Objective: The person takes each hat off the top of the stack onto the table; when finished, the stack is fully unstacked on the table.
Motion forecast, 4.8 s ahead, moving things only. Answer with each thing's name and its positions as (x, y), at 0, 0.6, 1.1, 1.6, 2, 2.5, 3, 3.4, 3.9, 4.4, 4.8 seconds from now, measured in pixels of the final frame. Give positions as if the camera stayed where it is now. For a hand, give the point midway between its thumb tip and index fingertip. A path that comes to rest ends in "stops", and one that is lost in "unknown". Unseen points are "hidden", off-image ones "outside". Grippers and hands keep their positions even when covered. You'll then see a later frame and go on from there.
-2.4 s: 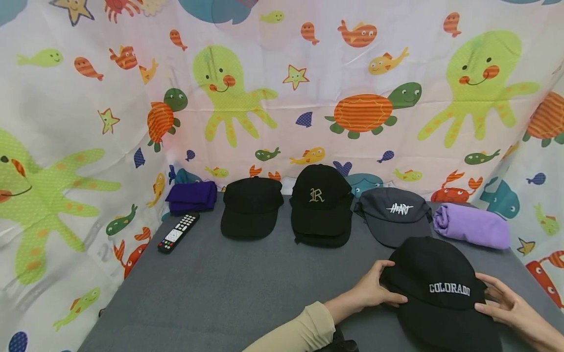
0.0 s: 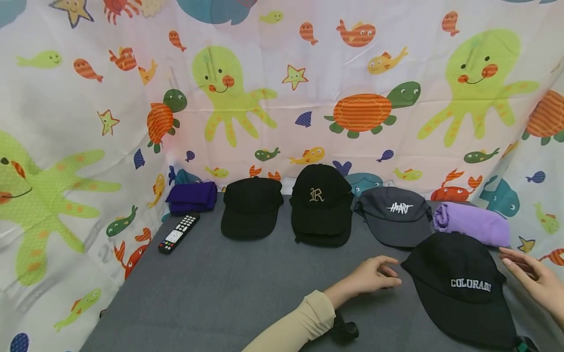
black cap with gold R: (321, 199) (321, 199) (321, 199) (321, 199) (321, 199) (321, 199) (321, 200) (321, 200) (321, 200) (323, 207) (323, 213)
left hand: (400, 270) (384, 261) (362, 247) (340, 238) (322, 230) (307, 220) (305, 211) (306, 205) (304, 203) stops
right hand: (496, 252) (472, 235) (432, 232) (389, 234) (363, 230) (349, 222) (343, 212) (342, 207) (343, 206) (352, 206) (350, 211)

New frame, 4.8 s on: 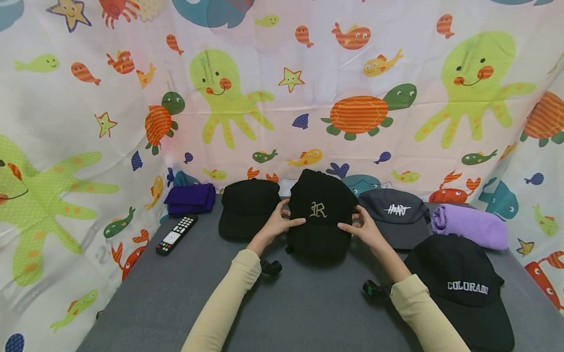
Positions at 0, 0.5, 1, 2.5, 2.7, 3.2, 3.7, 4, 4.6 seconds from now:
black cap with gold R: (320, 215) (318, 221) (315, 225) (294, 233) (289, 235) (280, 242) (261, 255) (251, 260) (232, 267)
left hand: (298, 208) (295, 213) (292, 218) (270, 225) (267, 228) (256, 235) (239, 246) (228, 253) (210, 261)
right hand: (347, 213) (345, 218) (342, 225) (325, 228) (321, 230) (310, 234) (292, 247) (281, 254) (263, 263)

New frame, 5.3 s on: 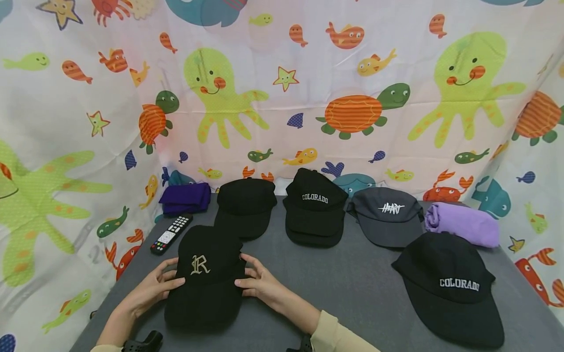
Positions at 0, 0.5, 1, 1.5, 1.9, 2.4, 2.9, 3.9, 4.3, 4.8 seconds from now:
black cap with gold R: (208, 274) (192, 275) (180, 280) (186, 277) (189, 278) (190, 278) (185, 277) stops
left hand: (186, 266) (171, 269) (158, 273) (164, 271) (166, 268) (167, 269) (164, 260) (190, 237) (214, 234) (251, 239)
right hand: (242, 264) (228, 267) (217, 271) (219, 273) (222, 271) (228, 273) (237, 271) (272, 243) (287, 237) (304, 233)

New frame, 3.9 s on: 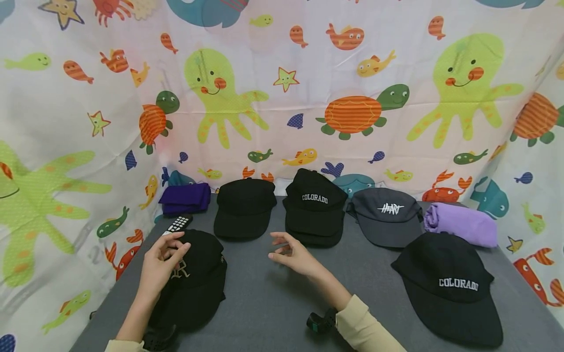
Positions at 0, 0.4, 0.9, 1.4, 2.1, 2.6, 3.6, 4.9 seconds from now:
left hand: (190, 237) (214, 235) (251, 239) (282, 243) (296, 231) (295, 222) (293, 207) (289, 198)
right hand: (272, 243) (288, 237) (304, 234) (321, 228) (339, 226) (339, 222) (341, 211) (343, 206)

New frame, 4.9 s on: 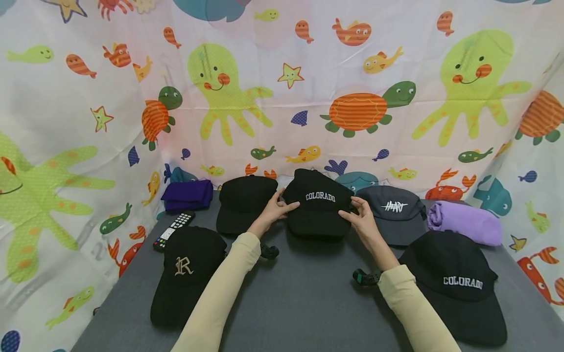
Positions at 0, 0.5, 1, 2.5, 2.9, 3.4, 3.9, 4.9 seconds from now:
black COLORADO cap: (319, 202) (321, 209) (322, 212) (315, 229) (310, 240) (298, 259) (282, 278) (271, 293)
left hand: (293, 195) (295, 202) (294, 204) (285, 215) (280, 226) (269, 242) (256, 257) (248, 269)
right hand: (347, 203) (353, 205) (354, 205) (346, 217) (340, 229) (328, 246) (313, 263) (302, 280)

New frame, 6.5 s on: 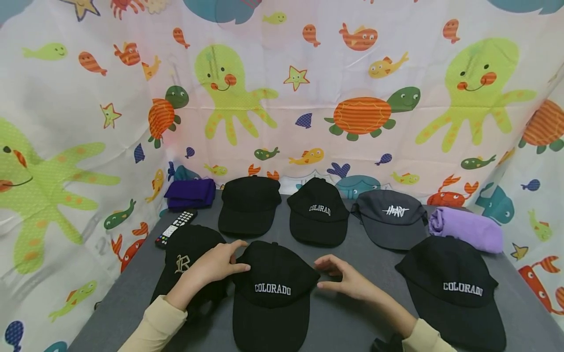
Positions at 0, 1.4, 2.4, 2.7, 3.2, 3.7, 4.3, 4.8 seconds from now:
left hand: (253, 255) (293, 220) (298, 210) (299, 206) (295, 205) (296, 205) (302, 201) (300, 198)
right hand: (319, 272) (338, 240) (345, 213) (346, 212) (346, 213) (344, 217) (345, 212) (347, 211)

